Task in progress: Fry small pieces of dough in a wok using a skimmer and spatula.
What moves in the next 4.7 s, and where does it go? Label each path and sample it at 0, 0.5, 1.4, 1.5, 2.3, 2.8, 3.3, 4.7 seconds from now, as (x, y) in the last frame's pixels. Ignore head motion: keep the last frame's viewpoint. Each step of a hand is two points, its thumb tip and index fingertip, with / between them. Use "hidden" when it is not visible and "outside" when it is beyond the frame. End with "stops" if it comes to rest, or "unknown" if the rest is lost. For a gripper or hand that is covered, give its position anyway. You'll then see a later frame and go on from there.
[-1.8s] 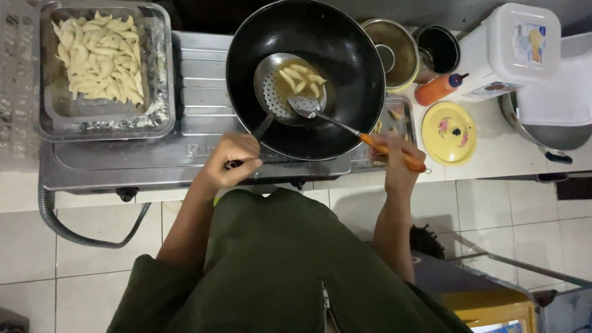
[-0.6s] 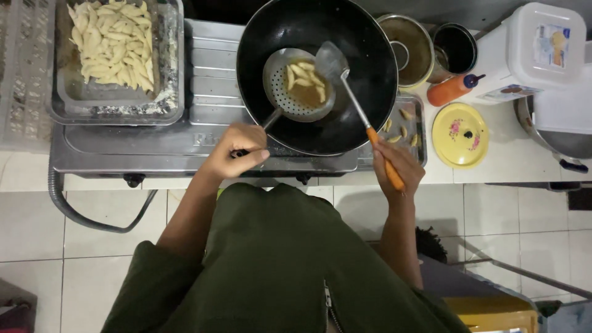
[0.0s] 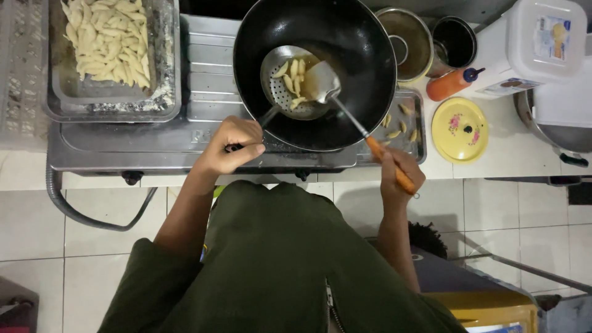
metal spatula with orange handle: (353, 121) (352, 121) (355, 117) (350, 121) (356, 112) (355, 115) (352, 121) (361, 110)
left hand: (260, 149)/(234, 154) (261, 149)/(236, 155) (261, 149)/(235, 153) (259, 149)/(234, 154) (254, 144)/(238, 162) (254, 146)/(246, 167) stops
right hand: (387, 153)/(386, 150) (379, 152)/(376, 151) (381, 145)/(379, 146) (383, 147)/(380, 146) (382, 143)/(380, 141) (385, 145)/(381, 142) (380, 146)/(377, 147) (386, 144)/(383, 141)

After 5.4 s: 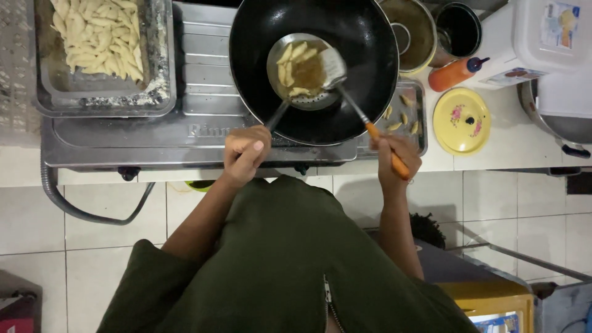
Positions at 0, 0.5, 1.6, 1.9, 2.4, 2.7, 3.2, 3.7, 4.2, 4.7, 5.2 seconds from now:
metal spatula with orange handle: (357, 109) (358, 109) (349, 114) (350, 114) (357, 111) (358, 110) (357, 111) (348, 119) (360, 108) (347, 123) (353, 117)
right hand: (383, 140)/(379, 140) (387, 141)/(382, 140) (383, 141)/(379, 141) (381, 140)/(376, 142) (380, 139)/(374, 142) (382, 140)/(376, 142) (388, 144)/(384, 144) (376, 147)/(371, 148) (387, 140)/(380, 142) (378, 152)/(370, 156) (380, 143)/(372, 148)

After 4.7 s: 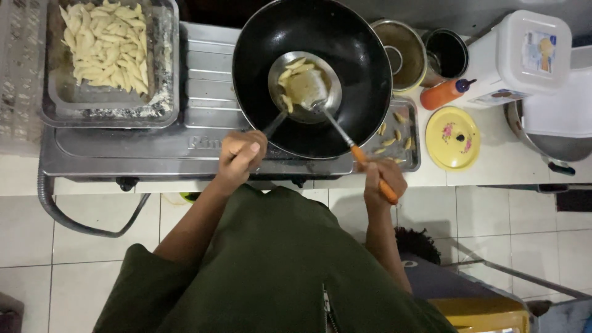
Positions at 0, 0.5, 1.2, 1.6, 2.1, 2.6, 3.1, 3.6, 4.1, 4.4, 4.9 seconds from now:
metal spatula with orange handle: (344, 135) (349, 129) (343, 133) (347, 128) (346, 132) (358, 127) (339, 133) (346, 131) (347, 128) (345, 127) (337, 131)
right hand: (374, 162)/(366, 166) (376, 154)/(367, 159) (373, 157)/(366, 162) (378, 158)/(371, 158) (368, 158)/(364, 163) (374, 160)/(370, 162) (368, 164)/(359, 164) (360, 160)/(359, 163) (364, 160)/(362, 162) (366, 164)/(361, 167) (355, 161)/(354, 164)

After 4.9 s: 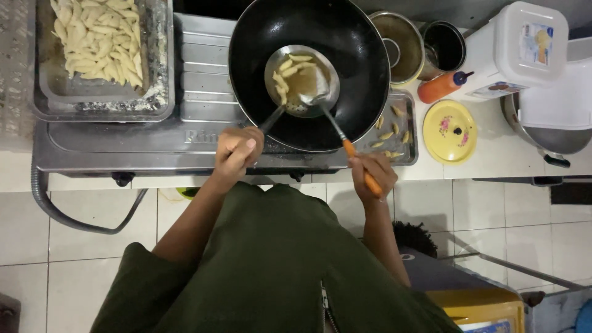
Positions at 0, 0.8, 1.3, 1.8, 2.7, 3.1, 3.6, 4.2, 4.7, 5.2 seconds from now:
metal spatula with orange handle: (337, 127) (349, 100) (355, 109) (348, 115) (362, 120) (367, 113) (369, 115) (355, 122) (369, 114) (361, 118)
small batch of dough pieces: (289, 71) (289, 72) (289, 78) (289, 78) (298, 86) stops
left hand: (252, 141)/(240, 160) (254, 138)/(243, 157) (251, 139)/(239, 159) (250, 141)/(237, 159) (244, 138)/(234, 155) (243, 136)/(230, 155) stops
right hand: (355, 156)/(354, 160) (360, 142)/(360, 134) (368, 156)/(370, 151) (363, 158)/(370, 151) (389, 150)/(386, 144) (411, 153)/(401, 143) (394, 149)/(391, 140) (391, 152)/(385, 144) (401, 150)/(396, 141) (392, 150)/(387, 144)

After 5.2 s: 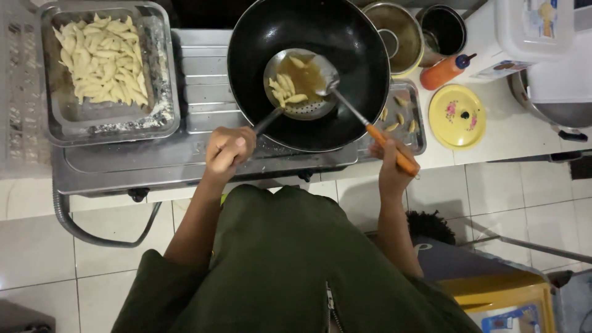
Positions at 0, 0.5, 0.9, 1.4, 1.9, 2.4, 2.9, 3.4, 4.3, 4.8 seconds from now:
round perforated metal skimmer: (291, 95) (290, 98) (290, 97) (287, 97) (286, 96) (285, 97) (292, 109) (296, 112) (297, 116) (293, 113)
metal spatula with orange handle: (357, 114) (359, 114) (367, 109) (339, 123) (368, 105) (375, 96) (358, 105) (352, 116) (357, 112) (358, 115)
small batch of dough pieces: (286, 89) (283, 91) (283, 88) (275, 93) (294, 76) (285, 80) (294, 94) (295, 108) (293, 115) (290, 115)
left hand: (242, 141)/(232, 160) (242, 142)/(233, 159) (242, 140)/(233, 160) (245, 145)/(233, 161) (241, 146)/(234, 164) (242, 156)/(239, 176) (223, 160)/(233, 182) (229, 169)/(239, 189) (237, 174)/(248, 193) (240, 165)/(247, 187)
right hand: (391, 141)/(386, 137) (401, 146)/(393, 140) (399, 140)/(393, 135) (375, 153)/(369, 147) (396, 131)/(392, 127) (410, 128)/(406, 120) (398, 123)/(390, 116) (398, 135)/(391, 127) (400, 132)/(392, 126) (389, 142)/(384, 137)

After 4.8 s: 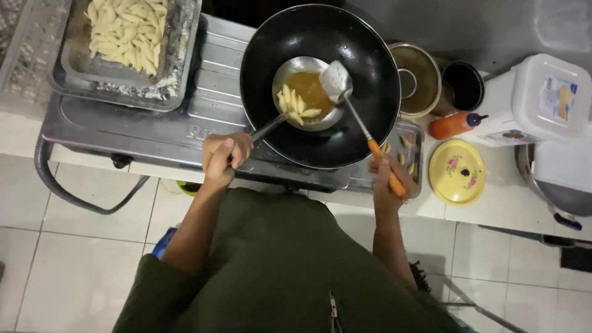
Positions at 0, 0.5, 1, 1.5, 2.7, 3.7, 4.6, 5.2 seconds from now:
metal spatula with orange handle: (363, 127) (347, 132) (362, 127) (347, 135) (373, 125) (360, 125) (352, 135) (353, 133)
small batch of dough pieces: (294, 105) (294, 100) (293, 102) (293, 99) (293, 93) stops
left hand: (231, 140)/(233, 165) (227, 138)/(230, 163) (229, 137)/(231, 163) (230, 132)/(232, 157) (249, 143)/(246, 164) (231, 143)/(232, 165) (225, 135)/(229, 158) (226, 133)/(230, 157)
right hand: (386, 161)/(382, 155) (376, 169)/(371, 162) (383, 165)/(379, 157) (378, 170)/(374, 163) (397, 161)/(393, 154) (395, 156)/(386, 150) (388, 164)/(381, 158) (390, 161)/(383, 155)

